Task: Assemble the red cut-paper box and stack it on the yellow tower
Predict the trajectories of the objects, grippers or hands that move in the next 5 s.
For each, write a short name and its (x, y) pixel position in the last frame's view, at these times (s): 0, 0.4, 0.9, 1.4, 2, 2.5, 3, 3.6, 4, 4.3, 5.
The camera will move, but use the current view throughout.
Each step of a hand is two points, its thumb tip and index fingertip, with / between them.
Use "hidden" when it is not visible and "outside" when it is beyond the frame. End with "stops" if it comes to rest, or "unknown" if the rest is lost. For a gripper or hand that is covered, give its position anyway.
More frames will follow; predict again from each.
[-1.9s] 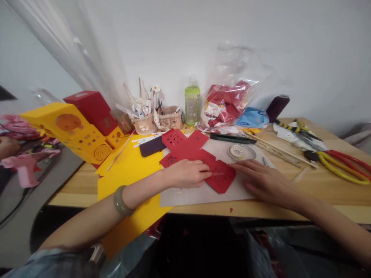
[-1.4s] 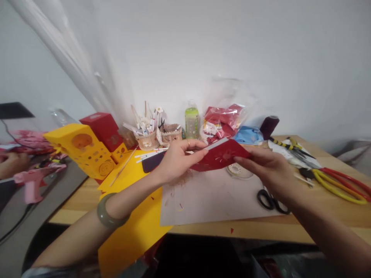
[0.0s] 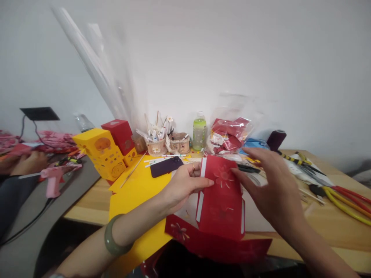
red cut-paper box template: (220, 212) (216, 210) (215, 210) (214, 211) (214, 211) (213, 209) (212, 209) (208, 209) (208, 208) (210, 210) (208, 214)
left hand: (220, 184)/(217, 171) (217, 182)/(215, 170) (219, 186)/(214, 177) (219, 185)/(213, 178) (220, 182)/(213, 177) (215, 184)/(215, 172) (214, 184)/(213, 173) (207, 180)/(207, 169) (202, 184)/(202, 161) (204, 190)/(210, 186) (209, 198)/(211, 198)
right hand: (236, 168)/(239, 154) (219, 184)/(217, 177) (223, 187)/(220, 181) (222, 190)/(221, 185) (222, 189)/(220, 185) (222, 181)/(217, 183) (223, 182)/(220, 186) (222, 186)/(216, 164) (213, 188)/(206, 180) (212, 192)/(204, 189) (208, 205)/(206, 203)

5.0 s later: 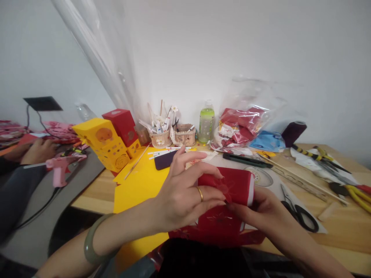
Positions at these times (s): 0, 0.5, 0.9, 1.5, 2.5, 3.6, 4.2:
red cut-paper box template: (220, 216) (220, 216) (217, 217) (212, 219) (213, 221) (212, 220) (207, 217)
left hand: (223, 199)/(224, 198) (224, 188)/(217, 166) (220, 193)/(213, 192) (221, 202)/(214, 197) (222, 201)/(217, 193) (220, 203)/(219, 197) (219, 199)/(215, 192)
right hand: (220, 206)/(217, 202) (220, 202)/(216, 198) (218, 206)/(212, 201) (213, 208)/(206, 200) (215, 212)/(211, 203) (217, 207)/(211, 195) (237, 191)/(236, 184)

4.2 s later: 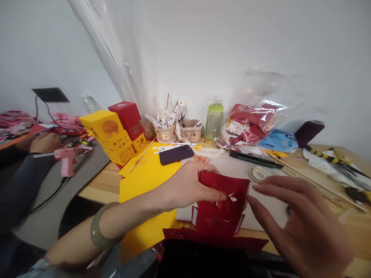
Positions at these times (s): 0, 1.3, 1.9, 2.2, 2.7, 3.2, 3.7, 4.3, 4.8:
red cut-paper box template: (217, 217) (220, 217) (222, 229) (222, 231) (228, 234) (233, 239) (233, 237) (234, 235) (235, 234)
left hand: (231, 200)/(226, 191) (231, 202)/(229, 178) (235, 219)/(244, 189) (235, 221)/(246, 193) (248, 207)/(248, 203) (257, 204)/(249, 208) (252, 202)/(247, 206) (252, 202)/(245, 205) (253, 203)/(246, 208)
right hand: (251, 192)/(251, 185) (238, 193)/(240, 205) (240, 210)/(240, 220) (242, 217)/(243, 229) (242, 209)/(247, 218) (250, 205)/(249, 219) (246, 199)/(247, 217) (248, 198)/(250, 216) (248, 196)/(250, 214)

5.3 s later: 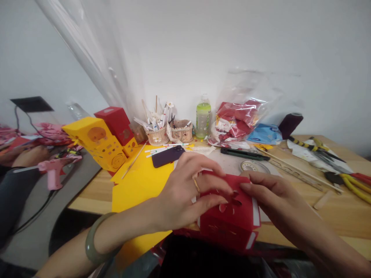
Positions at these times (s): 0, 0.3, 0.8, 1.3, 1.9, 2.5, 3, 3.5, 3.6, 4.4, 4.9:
red cut-paper box template: (224, 222) (225, 219) (215, 209) (210, 209) (206, 211) (205, 211) (201, 213) (204, 220) (205, 220) (202, 220) (204, 216)
left hand: (228, 197)/(229, 189) (231, 203)/(225, 185) (224, 184)/(222, 174) (223, 186)/(221, 175) (223, 186)/(223, 180) (221, 188)/(223, 183) (220, 189)/(220, 187) (226, 197)/(221, 189) (226, 196)/(223, 190) (223, 195)/(222, 187) (221, 190)/(220, 180)
right hand: (233, 184)/(236, 198) (231, 178)/(233, 191) (236, 186)/(225, 177) (233, 191)/(220, 187) (230, 185)/(220, 182) (227, 187)/(222, 184) (229, 190)/(219, 185) (225, 181)/(224, 188) (224, 181)/(224, 189) (240, 200)/(223, 194) (246, 188)/(242, 164)

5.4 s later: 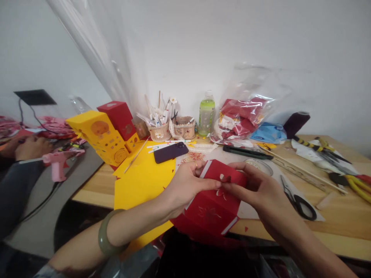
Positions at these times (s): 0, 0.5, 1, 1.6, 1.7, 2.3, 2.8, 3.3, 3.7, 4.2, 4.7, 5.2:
red cut-paper box template: (210, 210) (209, 210) (208, 210) (211, 207) (212, 207) (216, 209) (207, 207) (219, 205) (214, 208) (214, 209) (213, 206) (211, 205)
left hand: (229, 184)/(224, 172) (219, 179)/(209, 163) (214, 177)/(217, 179) (214, 180)/(221, 174) (208, 180)/(216, 175) (210, 193)/(217, 178) (214, 187)/(209, 166) (216, 189)/(217, 177) (219, 177)/(221, 172) (213, 171)/(216, 175) (203, 166)/(213, 171) (201, 166)/(212, 169)
right hand: (221, 179)/(225, 169) (220, 184)/(219, 176) (219, 179)/(218, 169) (221, 176)/(220, 167) (220, 176)/(220, 166) (218, 174)/(219, 166) (218, 176)/(217, 166) (223, 186)/(226, 167) (220, 187)/(218, 175) (219, 189)/(215, 174) (218, 191)/(218, 167) (220, 184)/(218, 174)

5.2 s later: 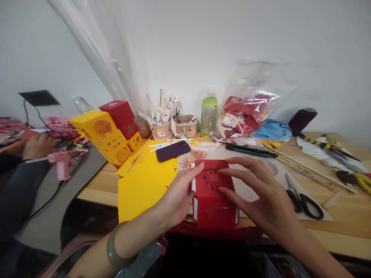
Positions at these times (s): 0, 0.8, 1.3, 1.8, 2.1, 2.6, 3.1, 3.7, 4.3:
red cut-paper box template: (215, 204) (213, 205) (209, 197) (215, 160) (230, 146) (223, 149) (213, 160) (212, 162) (209, 162)
left hand: (204, 165)/(215, 168) (208, 165)/(215, 171) (202, 151)/(211, 157) (190, 112)/(195, 115) (163, 121)/(162, 117) (206, 144)/(203, 112) (221, 157)/(218, 148) (219, 159)/(217, 154) (216, 160)/(214, 156)
right hand: (224, 183)/(221, 173) (215, 185)/(213, 167) (233, 167)/(224, 156) (238, 149)/(236, 144) (253, 139)/(255, 134) (237, 147)/(235, 141) (242, 147)/(246, 136) (230, 161)/(229, 161) (228, 163)/(228, 162)

